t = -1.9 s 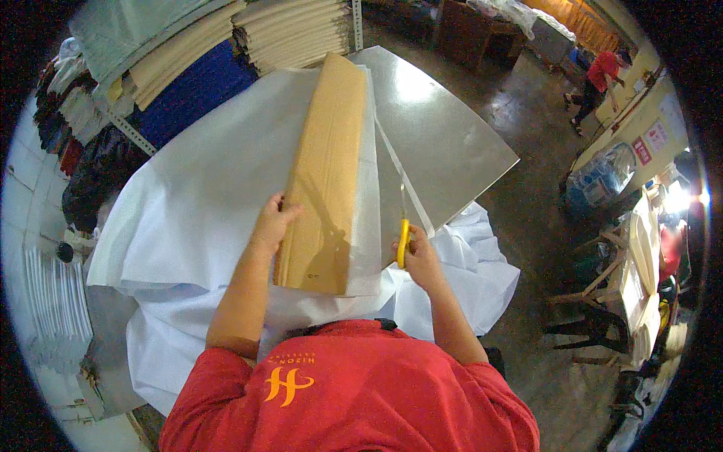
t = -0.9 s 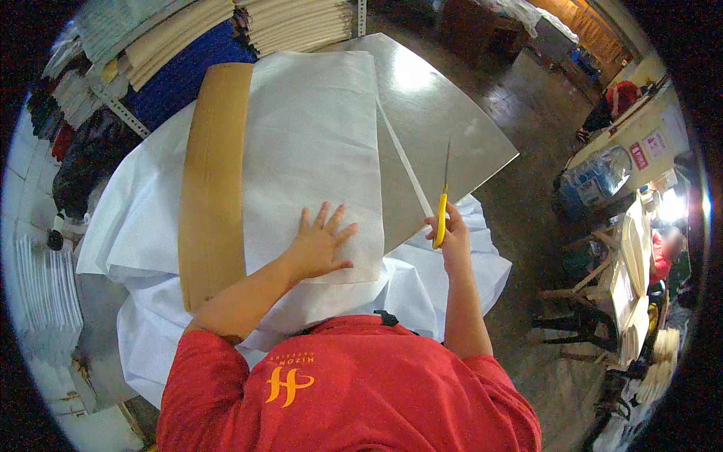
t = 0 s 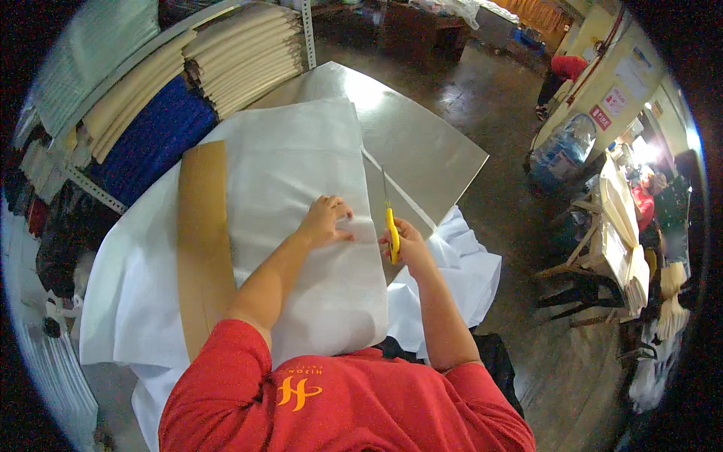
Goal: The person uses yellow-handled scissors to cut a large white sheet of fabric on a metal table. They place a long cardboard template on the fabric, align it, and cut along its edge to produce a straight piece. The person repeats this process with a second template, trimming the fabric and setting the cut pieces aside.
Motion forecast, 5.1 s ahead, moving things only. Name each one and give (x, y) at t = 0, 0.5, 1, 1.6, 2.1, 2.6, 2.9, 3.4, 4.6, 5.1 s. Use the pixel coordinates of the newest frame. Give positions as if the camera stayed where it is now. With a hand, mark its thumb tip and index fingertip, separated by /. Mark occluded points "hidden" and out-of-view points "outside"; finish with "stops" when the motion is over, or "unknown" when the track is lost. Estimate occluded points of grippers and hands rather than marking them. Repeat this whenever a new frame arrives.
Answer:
yellow-handled scissors: (390, 215) (384, 195) (368, 171) (365, 165) (365, 165) (364, 155) (364, 153) (366, 152) (365, 143) (364, 138)
large white fabric sheet: (277, 217) (270, 204) (267, 200) (266, 200) (266, 201) (264, 197) (263, 197) (264, 198) (261, 193) (260, 192)
left hand: (351, 236)/(350, 215) (341, 211)/(342, 204) (336, 209)/(341, 201) stops
right hand: (384, 228)/(386, 219) (381, 195)/(378, 202) (363, 167)/(363, 180) (356, 164)/(355, 171) (356, 167)/(356, 173) (355, 156)/(354, 162) (355, 154)/(354, 159) (356, 155)/(359, 162) (358, 145)/(358, 152) (354, 139)/(358, 146)

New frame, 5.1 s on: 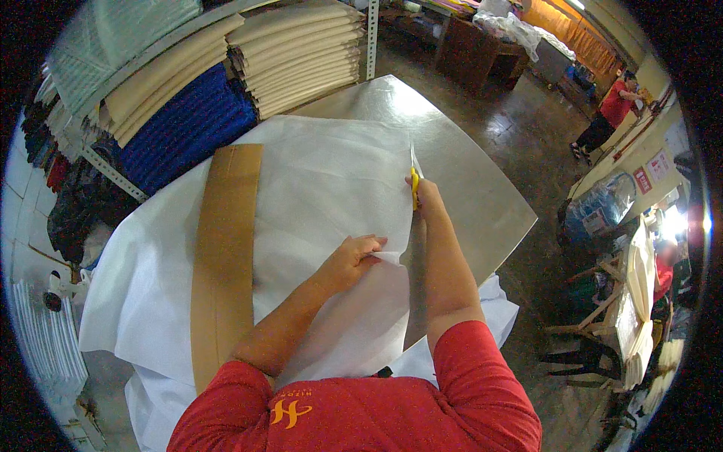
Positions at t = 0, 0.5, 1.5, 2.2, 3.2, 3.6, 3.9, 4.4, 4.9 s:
yellow-handled scissors: (415, 176) (415, 171) (413, 163) (416, 164) (413, 158) (410, 158) (411, 156) (476, 190) (463, 257)
thin white fabric strip: (419, 167) (419, 167) (419, 167) (419, 167) (419, 167) (419, 167) (482, 253) hidden hidden
left hand: (376, 258)/(381, 246) (372, 263)/(381, 247) (373, 262)/(380, 252) (371, 261)/(378, 252) (373, 263)/(378, 255) (374, 265)/(380, 253) (371, 265)/(377, 252) (338, 288)/(339, 248) (341, 352)/(347, 315)
right hand: (404, 176)/(406, 183) (405, 171)/(405, 178) (403, 165)/(404, 171) (407, 164)/(404, 169) (404, 159)/(404, 167) (401, 160)/(405, 167) (404, 153)/(403, 162) (464, 200)/(471, 191) (464, 275)/(472, 259)

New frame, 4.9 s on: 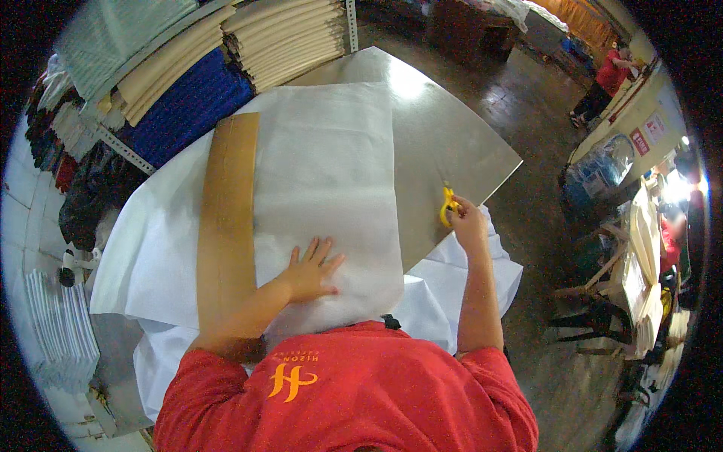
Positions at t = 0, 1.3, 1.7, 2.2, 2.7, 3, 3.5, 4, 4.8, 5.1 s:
yellow-handled scissors: (447, 194) (465, 204) (477, 225) (470, 252) (466, 259) (456, 262) (457, 273) (451, 270) (401, 240) (375, 242)
long brown cardboard template: (227, 220) (227, 220) (227, 220) (236, 220) (232, 229) (232, 229) (232, 229) (232, 229) (238, 230) (238, 244)
large white fabric sheet: (288, 203) (288, 211) (296, 221) (289, 227) (289, 227) (293, 219) (301, 214) (294, 209) (254, 222) (254, 222)
left hand: (336, 292)/(341, 255) (343, 316)/(350, 304) (327, 321)/(341, 309) (217, 280)/(204, 266) (297, 291)/(295, 262) (371, 301)/(377, 287) (372, 304)/(379, 296) (374, 305)/(381, 295) (256, 293)/(218, 286) (235, 290)/(223, 290)
right hand: (450, 211)/(458, 197) (468, 221)/(472, 207) (478, 238)/(480, 228) (472, 263)/(474, 251) (464, 269)/(468, 257) (450, 280)/(458, 263) (447, 288)/(452, 273) (443, 285)/(447, 269) (411, 260)/(410, 236) (390, 259)/(387, 237)

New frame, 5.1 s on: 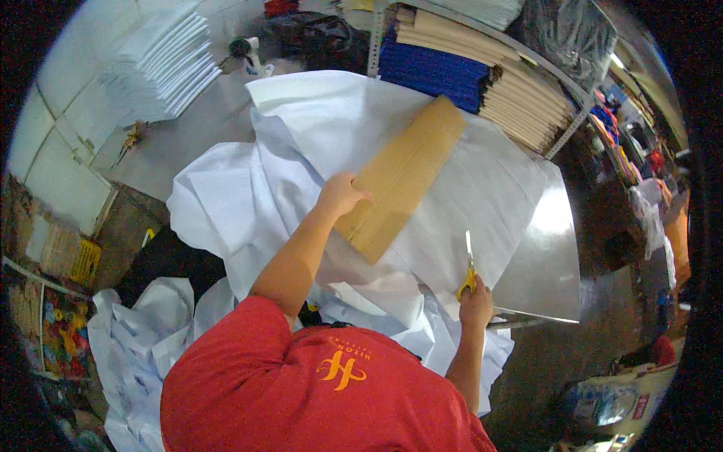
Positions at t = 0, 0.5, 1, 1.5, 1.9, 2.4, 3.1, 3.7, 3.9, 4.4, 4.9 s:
yellow-handled scissors: (470, 271) (475, 265) (466, 258) (520, 288) (525, 271) (536, 286) (591, 366) (531, 346) (570, 398) (595, 382) (457, 347)
long brown cardboard template: (401, 177) (141, 159) (220, 146) (251, 169) stops
large white fabric sheet: (435, 198) (435, 198) (435, 198) (435, 198) (422, 185) (419, 189) (440, 274) (436, 282) (437, 290) (472, 356) (476, 343)
left hand: (367, 197)/(353, 189) (170, 218)/(171, 221) (196, 179)/(177, 174) (400, 282)/(406, 278) (421, 276)/(439, 262) (392, 252)/(410, 231) (476, 394)/(489, 395) (449, 338)/(458, 308) (400, 312)/(399, 270) (437, 380)/(439, 374) (362, 359)/(360, 354)
right hand: (468, 290)/(478, 276) (474, 282)/(482, 269) (465, 276)/(474, 263) (513, 299)/(524, 293) (505, 286)/(523, 272) (535, 289)/(541, 277) (571, 371)/(589, 365) (520, 339)/(529, 331) (584, 355)/(590, 356) (580, 358)/(589, 360) (442, 355)/(464, 332)

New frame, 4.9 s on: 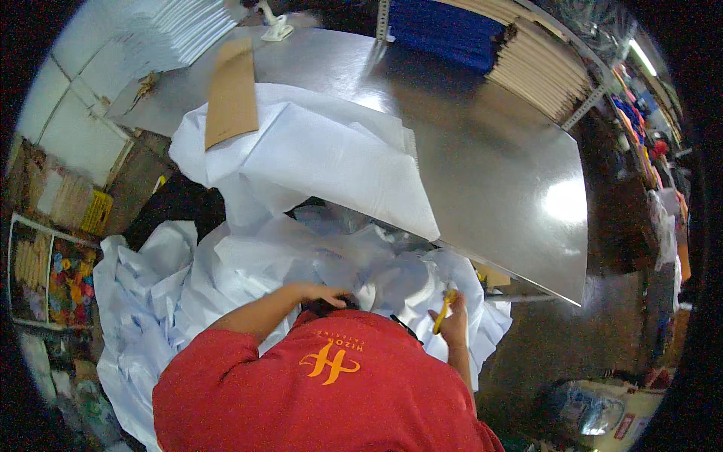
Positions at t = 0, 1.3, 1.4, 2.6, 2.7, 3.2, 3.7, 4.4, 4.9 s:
yellow-handled scissors: (447, 305) (525, 213) stops
large white fabric sheet: (316, 158) (360, 186) (369, 183) (399, 143) (382, 137) (383, 106) (343, 125) (405, 156) (436, 219)
left hand: (344, 301)/(344, 298) (280, 151)/(291, 136) (286, 151)/(297, 134) (362, 33)/(363, 16) (316, 8)/outside (259, 39)/(261, 23) (193, 35)/(191, 14) (273, 107)/(276, 94) (235, 154)/(251, 157)
right hand: (430, 311)/(456, 289) (457, 192)/(454, 174) (482, 195)/(480, 180) (503, 115)/(492, 89) (473, 127)/(469, 103) outside (462, 60)/(480, 56) (577, 125)/(574, 102) (669, 174)/(675, 157)

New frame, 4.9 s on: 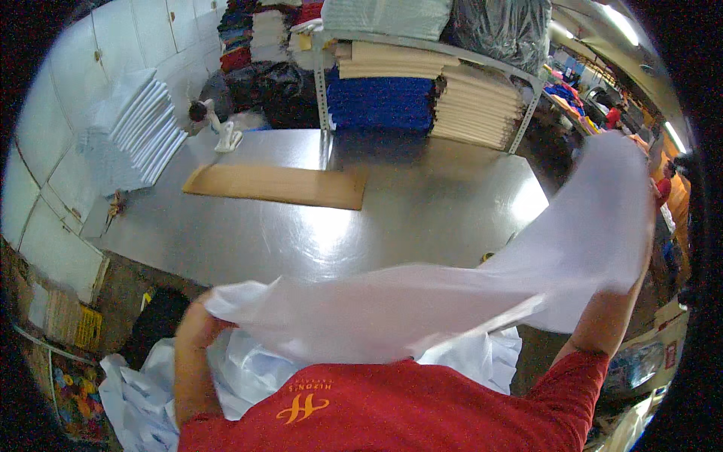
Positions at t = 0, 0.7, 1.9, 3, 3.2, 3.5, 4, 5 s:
large white fabric sheet: (424, 303) (405, 158) (418, 87) (380, 199) (410, 152) (411, 154) (381, 200) (399, 201)
left hand: (229, 291)/(244, 290) (219, 75)/(222, 66) (316, 89)/(300, 64) (319, 221)/(324, 218) (346, 82)/(346, 80) (275, 102)/(282, 97) (300, 172)/(314, 162) (353, 246)/(370, 234)
right hand: (620, 174)/(622, 152) (647, 226)/(646, 212) (560, 194)/(567, 188) (480, 248)/(480, 250) (552, 167)/(558, 159) (496, 291)/(500, 274) (382, 317)/(381, 307) (392, 315)/(396, 309)

